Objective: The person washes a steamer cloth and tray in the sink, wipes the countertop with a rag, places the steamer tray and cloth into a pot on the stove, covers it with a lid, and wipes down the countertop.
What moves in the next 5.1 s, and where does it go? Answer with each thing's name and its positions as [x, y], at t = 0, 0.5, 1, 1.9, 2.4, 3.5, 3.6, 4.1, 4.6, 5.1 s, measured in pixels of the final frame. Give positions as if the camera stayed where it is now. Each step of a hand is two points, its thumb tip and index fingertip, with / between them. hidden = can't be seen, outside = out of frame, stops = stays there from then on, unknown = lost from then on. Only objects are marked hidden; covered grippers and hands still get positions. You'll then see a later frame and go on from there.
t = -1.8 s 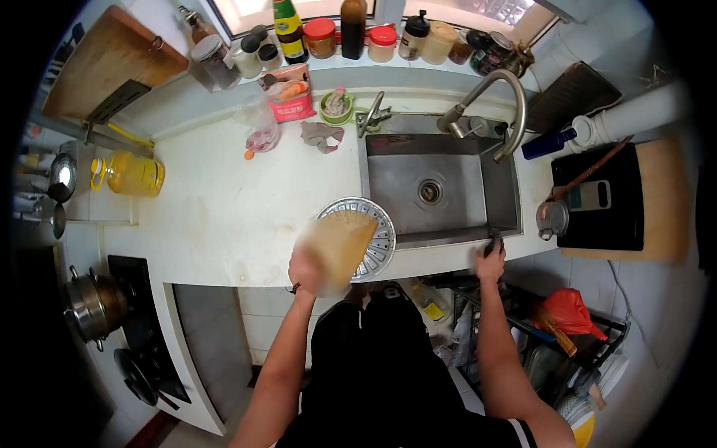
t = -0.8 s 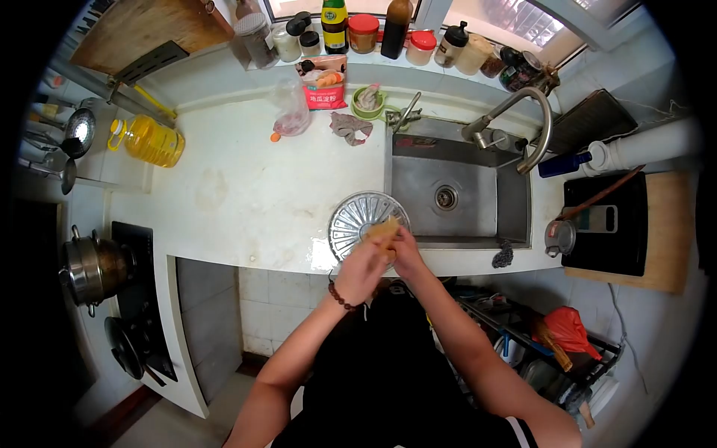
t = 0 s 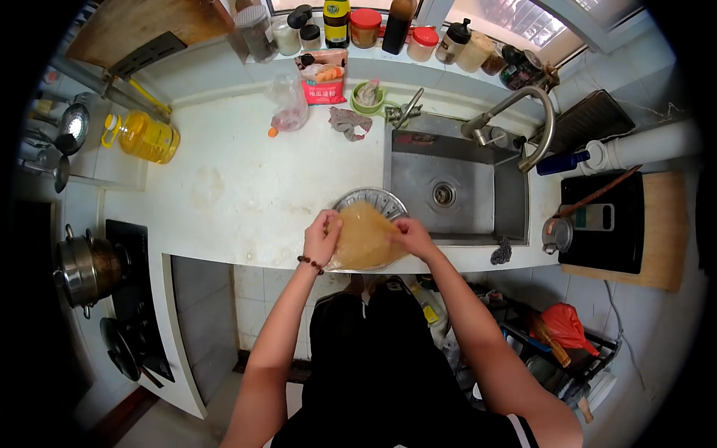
tan round steamer cloth: [365, 236] [372, 229] [457, 192] [418, 197] stops
perforated metal steamer tray: [369, 225] [368, 232] [453, 191] [414, 196] stops
gray rag with pink trim: [351, 123] [351, 123] [351, 123] [351, 123] [351, 123] [351, 126] [350, 123] [466, 179] [468, 187] [471, 186]
left hand: [340, 222]/[335, 213] [344, 241]/[324, 231] [386, 230]/[376, 228] [425, 220]/[420, 219] [476, 154]/[480, 164] [361, 134]/[354, 110] [360, 136]/[354, 119] [465, 160]/[464, 165] [480, 187]/[472, 179] [467, 194]/[465, 179]
right hand: [386, 235]/[386, 231] [395, 219]/[404, 209] [477, 204]/[477, 199] [463, 191]/[470, 184] [502, 156]/[501, 140] [512, 128]/[497, 131] [503, 145]/[494, 148] [490, 148]/[500, 134] [470, 172]/[462, 180] [497, 157]/[480, 165]

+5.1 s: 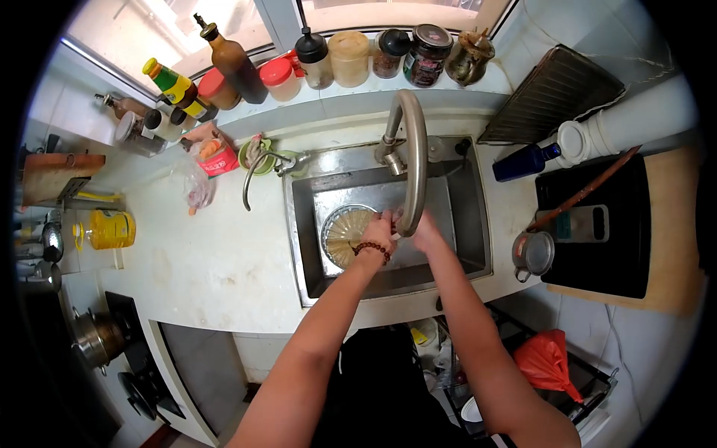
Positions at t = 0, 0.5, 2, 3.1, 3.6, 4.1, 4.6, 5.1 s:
gray rag with pink trim: [397, 224] [389, 240] [416, 237] [522, 192] [528, 199] [513, 202] [478, 178] [513, 202]
left hand: [394, 234]/[390, 216] [381, 242]/[385, 225] [418, 247]/[407, 243] [439, 262]/[432, 249] [439, 261]/[432, 251] [434, 262]/[427, 252] [424, 257]/[417, 249] [409, 258]/[403, 250]
right hand: [412, 189]/[396, 201] [383, 228]/[378, 228] [422, 246]/[428, 218] [516, 197]/[517, 187] [525, 206]/[526, 200] [514, 204]/[515, 199] [483, 187]/[484, 176] [510, 195]/[515, 190]

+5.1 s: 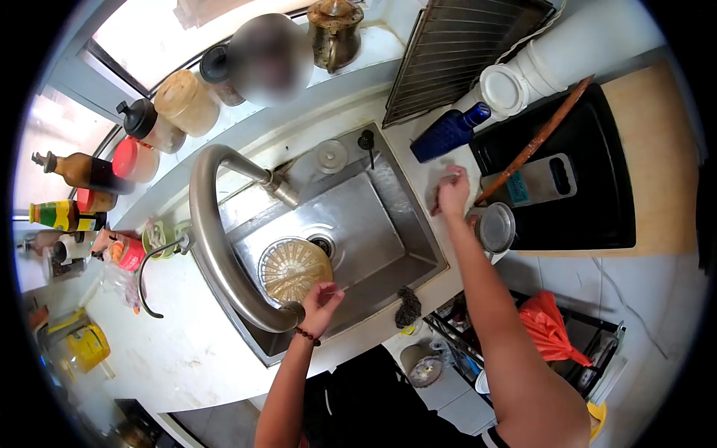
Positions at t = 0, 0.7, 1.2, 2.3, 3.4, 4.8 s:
gray rag with pink trim: [446, 184] [458, 171] [423, 137] [314, 155] [314, 172] [216, 228]
dark blue bottle: [447, 134] [480, 137] stops
left hand: [342, 293]/[334, 284] [343, 285]/[337, 276] [331, 283]/[327, 276] [305, 302]/[302, 292] [291, 312]/[291, 307] [242, 328]/[252, 323]
right hand: [439, 176]/[445, 168] [459, 150]/[471, 149] [420, 138]/[428, 124] [311, 149]/[306, 133] [318, 169]/[309, 171] [229, 244]/[217, 240]

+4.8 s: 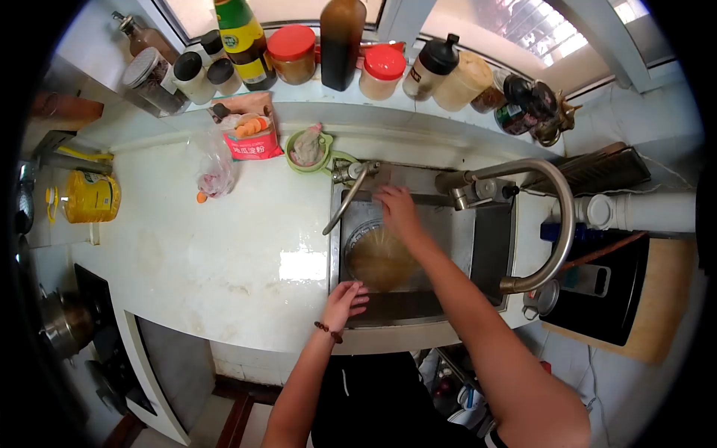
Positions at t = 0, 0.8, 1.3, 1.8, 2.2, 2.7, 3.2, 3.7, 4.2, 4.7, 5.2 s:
gray rag with pink trim: [383, 183] [336, 211] [436, 291] [459, 268] [483, 251] [449, 278] [381, 332] [286, 374] [196, 414] [147, 373] [91, 339]
left hand: [355, 284]/[360, 284] [333, 300]/[338, 300] [328, 318]/[332, 318] [390, 324]/[388, 323] [397, 323]/[396, 322] [405, 320]/[395, 309] [347, 329]/[349, 337] [273, 379]/[279, 378] [203, 409]/[204, 401] [144, 384]/[143, 383] [89, 348]/[89, 346]
right hand: [385, 204]/[376, 193] [340, 225]/[331, 214] [436, 289]/[441, 288] [463, 250]/[460, 254] [487, 235]/[481, 248] [445, 281]/[442, 269] [392, 329]/[402, 318] [299, 367]/[309, 364] [179, 418]/[180, 415] [146, 354]/[152, 359] [87, 324]/[90, 323]

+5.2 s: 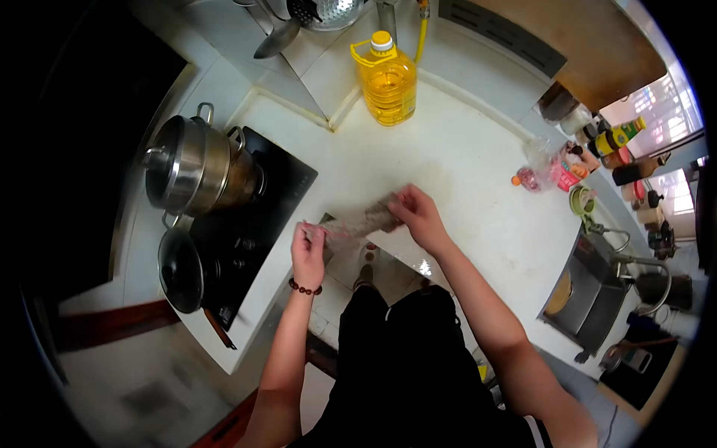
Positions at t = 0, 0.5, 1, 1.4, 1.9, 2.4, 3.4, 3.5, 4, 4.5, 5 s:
tan round steamer cloth: [559, 292] [559, 292] [559, 292] [559, 292] [559, 292] [559, 292] [551, 288] [546, 288] [593, 289] [609, 287] [607, 305]
perforated metal steamer tray: [560, 288] [560, 288] [560, 288] [560, 288] [560, 288] [560, 288] [551, 285] [545, 285] [593, 284] [609, 283] [607, 301]
gray rag with pink trim: [358, 224] [303, 137] [320, 137] [381, 168] [500, 237] [557, 292] [550, 277] stops
left hand: [320, 230]/[321, 228] [297, 146]/[295, 144] [331, 153]/[321, 136] [389, 188]/[383, 166] [503, 263]/[504, 239] [545, 302]/[554, 298] [539, 292]/[549, 282] stops
right hand: [391, 205]/[400, 209] [355, 174]/[366, 162] [388, 246]/[395, 241] [406, 280]/[410, 276] [476, 334]/[477, 330] [507, 367]/[508, 364] [561, 301]/[563, 305] [556, 300]/[558, 305] [595, 299]/[595, 300] [608, 307]/[611, 311] [606, 318]/[607, 324]

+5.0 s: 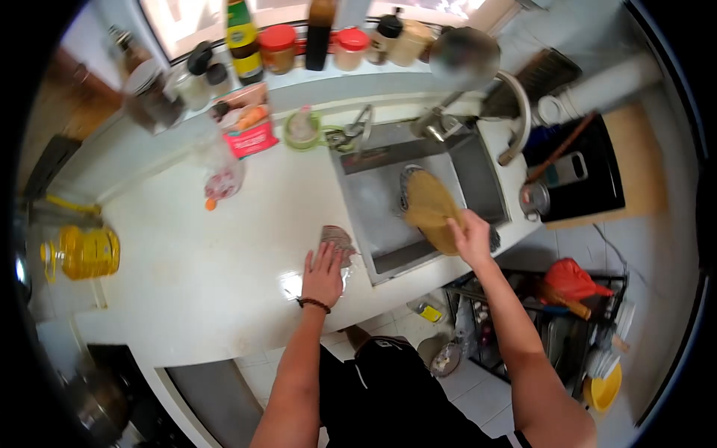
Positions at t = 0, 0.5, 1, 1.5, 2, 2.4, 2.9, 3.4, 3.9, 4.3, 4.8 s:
tan round steamer cloth: [434, 209] [468, 233] [458, 270] [449, 270] stops
perforated metal steamer tray: [428, 205] [472, 225] [459, 266] [449, 263] stops
gray rag with pink trim: [337, 245] [343, 246] [344, 248] [343, 246] [315, 272] [385, 246] [361, 282] [378, 216] [323, 290] [260, 336] [123, 310]
left hand: [337, 272]/[339, 251] [343, 273]/[344, 252] [344, 273]/[346, 252] [343, 273]/[346, 252] [308, 279]/[306, 264] [384, 246]/[383, 230] [373, 298]/[373, 284] [368, 215]/[364, 205] [313, 313]/[314, 299] [253, 334]/[251, 326] [130, 321]/[123, 312]
right hand: [453, 219]/[463, 223] [484, 235]/[489, 241] [478, 282]/[477, 276] [468, 283]/[463, 280] [453, 323]/[452, 324] [443, 323]/[439, 323] [423, 331]/[421, 332] [432, 342]/[430, 342] [408, 329]/[409, 325] [271, 345]/[260, 321] [171, 348]/[169, 328]

